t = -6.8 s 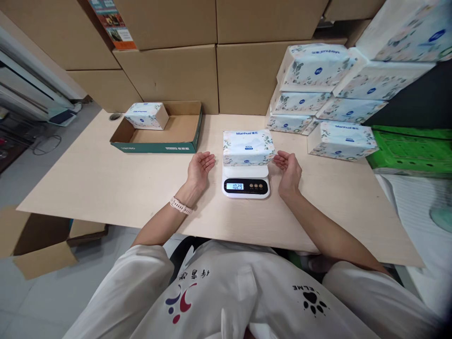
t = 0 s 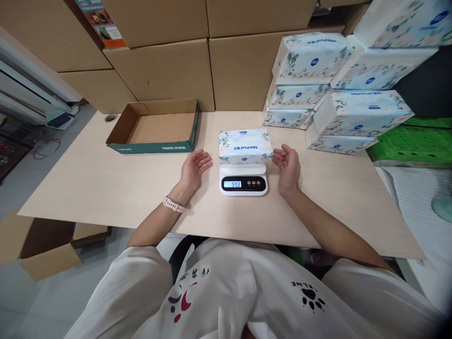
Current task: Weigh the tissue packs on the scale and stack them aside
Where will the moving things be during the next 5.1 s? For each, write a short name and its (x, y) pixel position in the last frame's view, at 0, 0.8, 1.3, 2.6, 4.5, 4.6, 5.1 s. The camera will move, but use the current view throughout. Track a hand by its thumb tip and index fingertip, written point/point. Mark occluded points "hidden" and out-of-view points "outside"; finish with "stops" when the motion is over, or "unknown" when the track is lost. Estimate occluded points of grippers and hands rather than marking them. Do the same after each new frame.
white floral tissue pack: (245, 147) (245, 147) (245, 147) (245, 147) (350, 168) stops
left hand: (199, 151)/(204, 152) (197, 154)/(204, 154) (197, 155)/(204, 155) (197, 153)/(204, 155) (339, 193)/(323, 167) (327, 191)/(310, 168) (339, 193)/(309, 164)
right hand: (291, 149)/(279, 147) (294, 148)/(278, 148) (294, 148)/(278, 148) (294, 148)/(277, 149) (412, 178)/(387, 172) (430, 184)/(394, 176) unknown

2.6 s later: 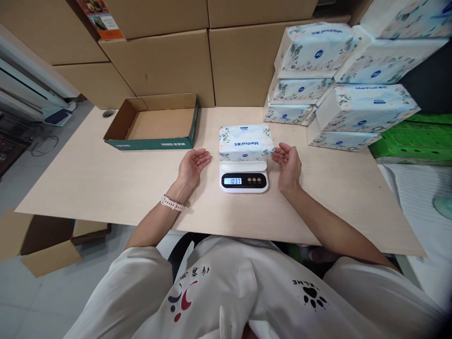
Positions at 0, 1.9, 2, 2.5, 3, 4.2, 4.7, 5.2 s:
white floral tissue pack: (246, 142) (352, 165) (353, 164) (353, 164) (364, 111) (246, 143) stops
left hand: (196, 150)/(204, 151) (341, 189)/(325, 164) (328, 187)/(311, 164) (340, 189)/(310, 160) (316, 149)/(311, 103) (221, 153)/(223, 142) (186, 149)/(196, 149) (186, 149)/(196, 149)
right hand: (296, 144)/(278, 145) (415, 174)/(389, 169) (432, 181)/(396, 172) unknown

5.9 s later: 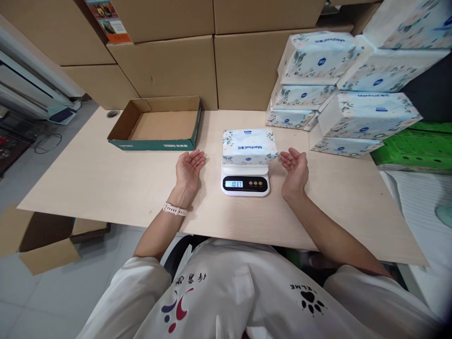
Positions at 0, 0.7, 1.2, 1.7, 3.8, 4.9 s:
white floral tissue pack: (249, 147) (249, 147) (249, 147) (249, 147) (151, 115) (144, 111)
left hand: (188, 151)/(198, 151) (188, 152)/(199, 151) (188, 151)/(199, 151) (189, 151)/(199, 151) (143, 115)/(142, 118) (329, 107)/(324, 112)
right hand: (306, 150)/(288, 149) (306, 150)/(288, 150) (305, 150)/(287, 149) (305, 149)/(286, 150) (154, 113)/(158, 122) outside/(430, 116)

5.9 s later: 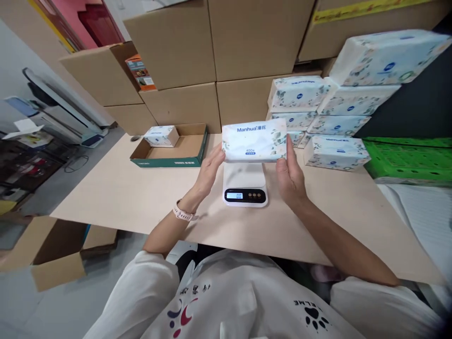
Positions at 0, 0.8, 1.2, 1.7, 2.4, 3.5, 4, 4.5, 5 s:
white floral tissue pack: (254, 141) (247, 163) (246, 163) (247, 163) (247, 163) (247, 163) (247, 163) (231, 146) (178, 124)
left hand: (227, 150)/(235, 141) (225, 167)/(231, 161) (222, 165)/(225, 159) (204, 163)/(210, 161) (203, 163)/(211, 162) (203, 162)/(211, 163) (213, 165)/(221, 163) (210, 152)/(212, 146) (165, 119)/(167, 122)
right hand: (280, 157)/(283, 131) (267, 163)/(268, 155) (273, 162)/(269, 155) (296, 160)/(280, 160) (302, 159)/(285, 161) (302, 158)/(282, 165) (292, 160)/(275, 164) (250, 159)/(246, 150) (184, 123)/(190, 126)

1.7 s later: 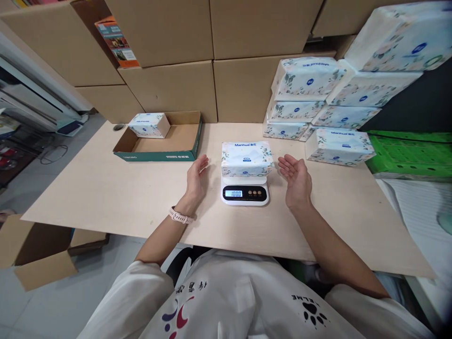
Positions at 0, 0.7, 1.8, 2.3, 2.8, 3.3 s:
white floral tissue pack: (246, 158) (246, 158) (246, 158) (246, 158) (232, 140) (168, 112)
left hand: (200, 158)/(206, 156) (199, 158)/(207, 157) (199, 157)/(207, 157) (211, 161)/(219, 158) (208, 147)/(209, 139) (151, 105)/(154, 108)
right hand: (302, 155)/(283, 155) (309, 155)/(288, 156) (310, 154)/(286, 160) (298, 156)/(278, 159) (254, 156)/(248, 144) (175, 110)/(182, 114)

